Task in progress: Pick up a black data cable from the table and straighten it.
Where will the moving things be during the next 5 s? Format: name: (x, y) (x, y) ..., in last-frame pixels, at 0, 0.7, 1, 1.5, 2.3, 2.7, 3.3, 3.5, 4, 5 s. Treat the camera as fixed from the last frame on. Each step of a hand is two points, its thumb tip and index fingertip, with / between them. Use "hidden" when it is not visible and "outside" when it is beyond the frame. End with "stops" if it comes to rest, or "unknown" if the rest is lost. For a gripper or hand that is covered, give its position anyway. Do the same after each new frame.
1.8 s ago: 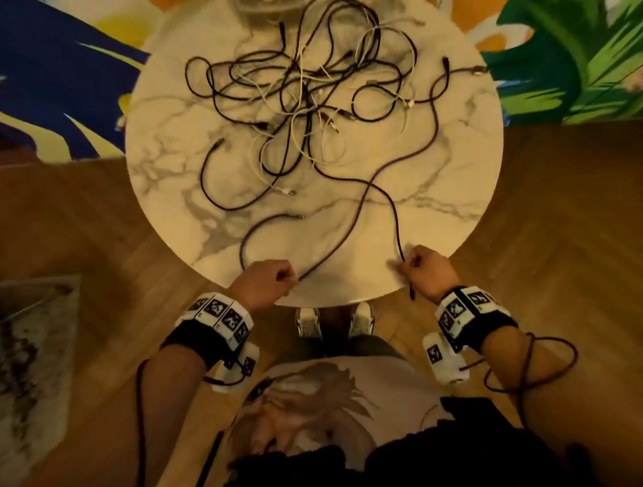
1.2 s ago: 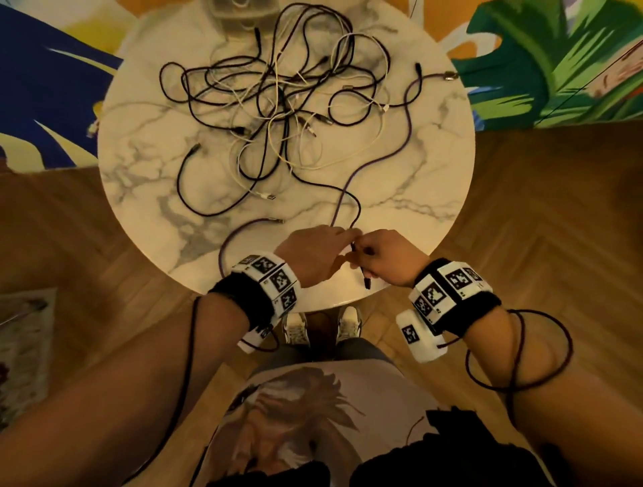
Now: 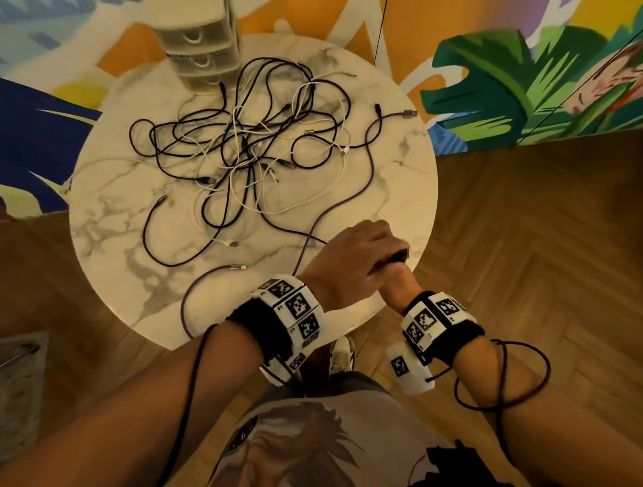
black data cable: (301, 234) (350, 199) (372, 209) (345, 245) (383, 224) (351, 246) (331, 216) (354, 189) (350, 218) (331, 234)
tangle of black and white cables: (241, 146) (241, 146) (241, 146) (251, 153) (246, 148) (243, 152) (246, 160) (242, 156) (245, 162) (238, 158)
left hand: (395, 263)/(403, 246) (309, 211)/(306, 214) (336, 238)/(342, 223) (290, 198)/(289, 190) (332, 223)/(336, 186) (282, 190)/(282, 191) (287, 227)/(289, 211) (283, 216)/(286, 202) (276, 212)/(279, 208) (276, 216)/(277, 203)
right hand: (366, 262)/(354, 266) (399, 197)/(383, 248) (343, 204)/(322, 211) (377, 205)/(357, 235) (452, 177)/(432, 201) (398, 193)/(372, 229) (331, 200)/(355, 222) (359, 159)/(384, 192) (307, 233)/(328, 264) (323, 167)/(327, 218)

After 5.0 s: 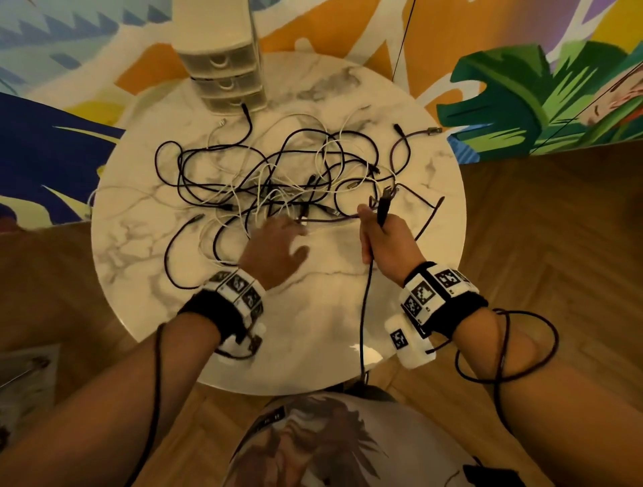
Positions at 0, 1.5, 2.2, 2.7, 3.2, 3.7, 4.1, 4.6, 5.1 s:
black data cable: (370, 271) outside (606, 248) (600, 244) (595, 280) (555, 309) (506, 284) (475, 270) (466, 260)
purple braided data cable: (321, 221) (321, 221) (321, 221) (321, 221) (321, 221) (321, 221) (330, 217) (358, 225) (419, 265)
left hand: (308, 247)/(307, 232) outside outside outside outside (542, 267)/(532, 255) (359, 228)/(356, 216) (389, 218)/(380, 219) (402, 263)/(391, 265)
right hand: (363, 203)/(365, 255) (571, 226)/(591, 249) (528, 257)/(542, 278) (530, 314)/(521, 319) (537, 276)/(536, 247) (524, 251)/(520, 274) (484, 230)/(469, 250) (455, 221)/(445, 242) (438, 200)/(435, 214)

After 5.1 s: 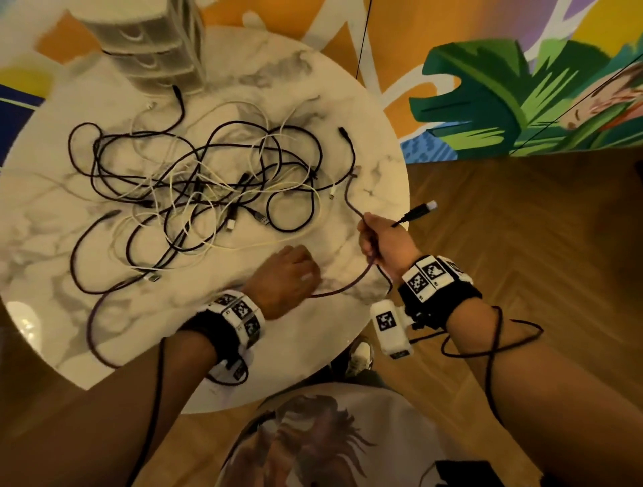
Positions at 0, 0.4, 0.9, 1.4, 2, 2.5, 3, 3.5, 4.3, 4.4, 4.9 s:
black data cable: (389, 282) (421, 236) (441, 224) (426, 231) (424, 232) (446, 242) (446, 194) (454, 213) (486, 268) (494, 283) (555, 302)
purple braided data cable: (316, 295) (306, 306) (356, 321) (384, 324) (385, 321) (375, 313) (368, 191) (363, 230) (424, 231) (438, 250) (507, 220)
left hand: (321, 282)/(315, 280) (324, 210)/(317, 222) (398, 252)/(395, 261) (430, 207)/(431, 203) (432, 207)/(420, 213) (365, 319)/(349, 317) (357, 195)/(346, 223) (313, 261)/(306, 274) (436, 328)/(417, 346) (426, 326)/(409, 321) (442, 250)/(423, 250)
right hand: (368, 214)/(360, 230) (387, 217)/(380, 241) (405, 209)/(389, 235) (382, 240)/(395, 265) (386, 234)/(404, 264) (474, 169)/(479, 198) (424, 171)/(392, 219) (473, 168)/(429, 169) (512, 160)/(500, 197) (510, 176)/(500, 216) (610, 202)/(539, 221)

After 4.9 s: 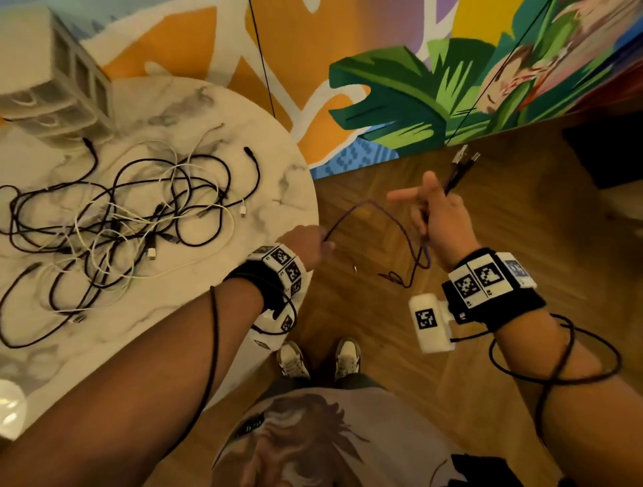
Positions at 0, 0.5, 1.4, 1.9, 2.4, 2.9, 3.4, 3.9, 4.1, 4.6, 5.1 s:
black data cable: (415, 266) (399, 273) (394, 215) (393, 196) (370, 190) (371, 209) (367, 218) (364, 223) (365, 225) (375, 187) (373, 235)
purple braided data cable: (372, 203) (402, 273) (389, 194) (397, 196) (375, 190) (379, 209) (375, 218) (371, 223) (370, 230) (377, 187) (386, 259)
left hand: (335, 241)/(324, 244) (419, 174)/(407, 198) (409, 217)/(388, 230) (397, 112)/(383, 140) (372, 83)/(357, 116) (360, 83)/(344, 109) (354, 82)/(340, 99) (350, 81)/(336, 98) (375, 112)/(363, 129) (353, 145)/(344, 166) (394, 175)/(390, 198)
right hand: (431, 171)/(389, 198) (375, 200)/(368, 194) (385, 226)/(389, 250) (387, 228)/(406, 262) (388, 242)/(400, 272) (399, 271)/(392, 277) (400, 292)/(406, 300) (404, 302)/(408, 306) (394, 304)/(404, 278) (362, 197)/(367, 219) (381, 237)/(374, 214)

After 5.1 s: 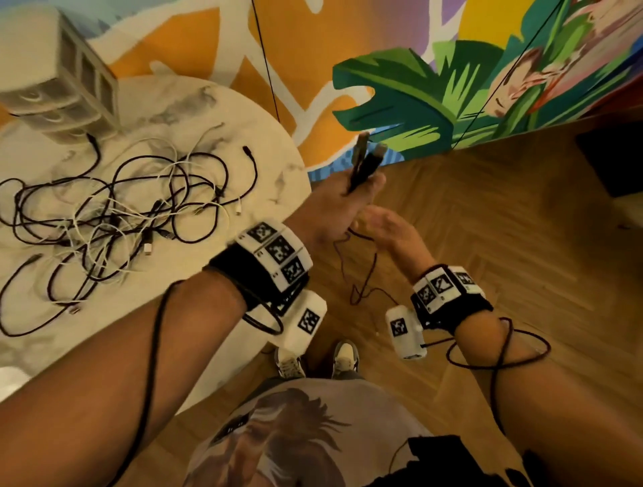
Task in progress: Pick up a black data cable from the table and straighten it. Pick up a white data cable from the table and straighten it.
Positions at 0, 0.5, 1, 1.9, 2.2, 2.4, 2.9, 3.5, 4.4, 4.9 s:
black data cable: (362, 237) (363, 268) (364, 281) (347, 281) (300, 216) (259, 206) (260, 210) (312, 213) (297, 197) (300, 261)
purple braided data cable: (374, 261) (369, 273) (378, 289) (337, 275) (296, 204) (249, 197) (260, 200) (309, 221) (298, 188) (304, 186)
white data cable: (196, 256) (196, 256) (196, 256) (192, 205) (166, 193) (172, 162) (225, 195) (257, 199) (226, 199) (235, 241)
tangle of black and white cables: (113, 219) (113, 219) (113, 219) (113, 219) (96, 214) (76, 213) (51, 223) stops
left hand: (380, 177)/(375, 200) (380, 197)/(363, 197) (392, 210)/(381, 206) (252, 211)/(243, 208) (234, 211)/(231, 213) (235, 198)/(230, 198) (232, 200)/(242, 196) (184, 245)/(180, 241) (224, 197)/(225, 211) (231, 269)/(230, 272)
right hand: (372, 240)/(366, 216) (342, 218)/(337, 223) (347, 235)/(353, 225) (344, 228)/(330, 256) (271, 212)/(263, 206) (219, 204)/(206, 202) (228, 202)/(224, 226) (329, 148)/(302, 172) (267, 197)/(262, 225) (275, 188)/(252, 205)

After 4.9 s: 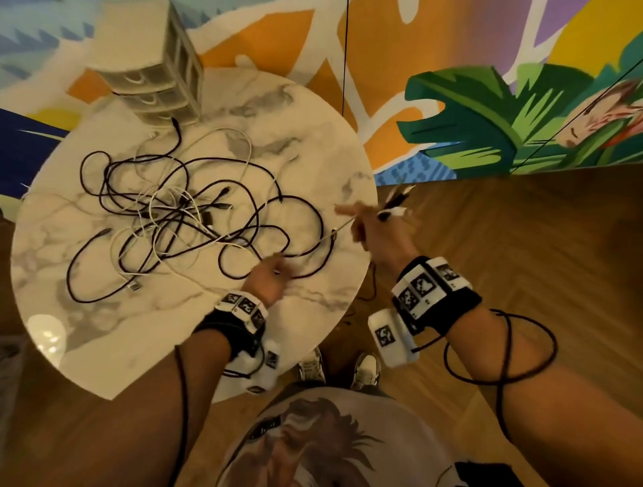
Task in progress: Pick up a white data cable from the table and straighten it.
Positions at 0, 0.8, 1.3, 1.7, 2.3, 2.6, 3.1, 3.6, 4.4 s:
black data cable: (375, 276) (325, 250) (380, 240) (329, 247) (387, 260) (373, 279) (288, 235) (322, 225) (342, 214)
purple braided data cable: (392, 201) (319, 237) (367, 278) (330, 234) (388, 251) (367, 280) (280, 217) (317, 209) (339, 199)
white data cable: (316, 246) (298, 257) (307, 249) (302, 264) (309, 207) (340, 272) (289, 288) (290, 282) (285, 239)
tangle of black and white cables: (183, 213) (183, 213) (183, 213) (183, 213) (180, 217) (173, 214) (177, 226) (194, 223) (185, 228)
left hand: (292, 269)/(291, 271) (309, 269)/(305, 270) (262, 255)/(262, 260) (302, 271)/(303, 273) (249, 233)/(252, 242) (239, 214)/(245, 213) (271, 245)/(278, 238) (242, 273)/(229, 261) (192, 272)/(191, 250)
right hand: (361, 199)/(335, 213) (302, 250)/(304, 279) (382, 205)/(347, 219) (303, 242)/(290, 266) (397, 154)/(377, 188) (378, 201)/(346, 222) (272, 234)/(283, 258) (300, 229)/(311, 250) (319, 215)/(328, 238)

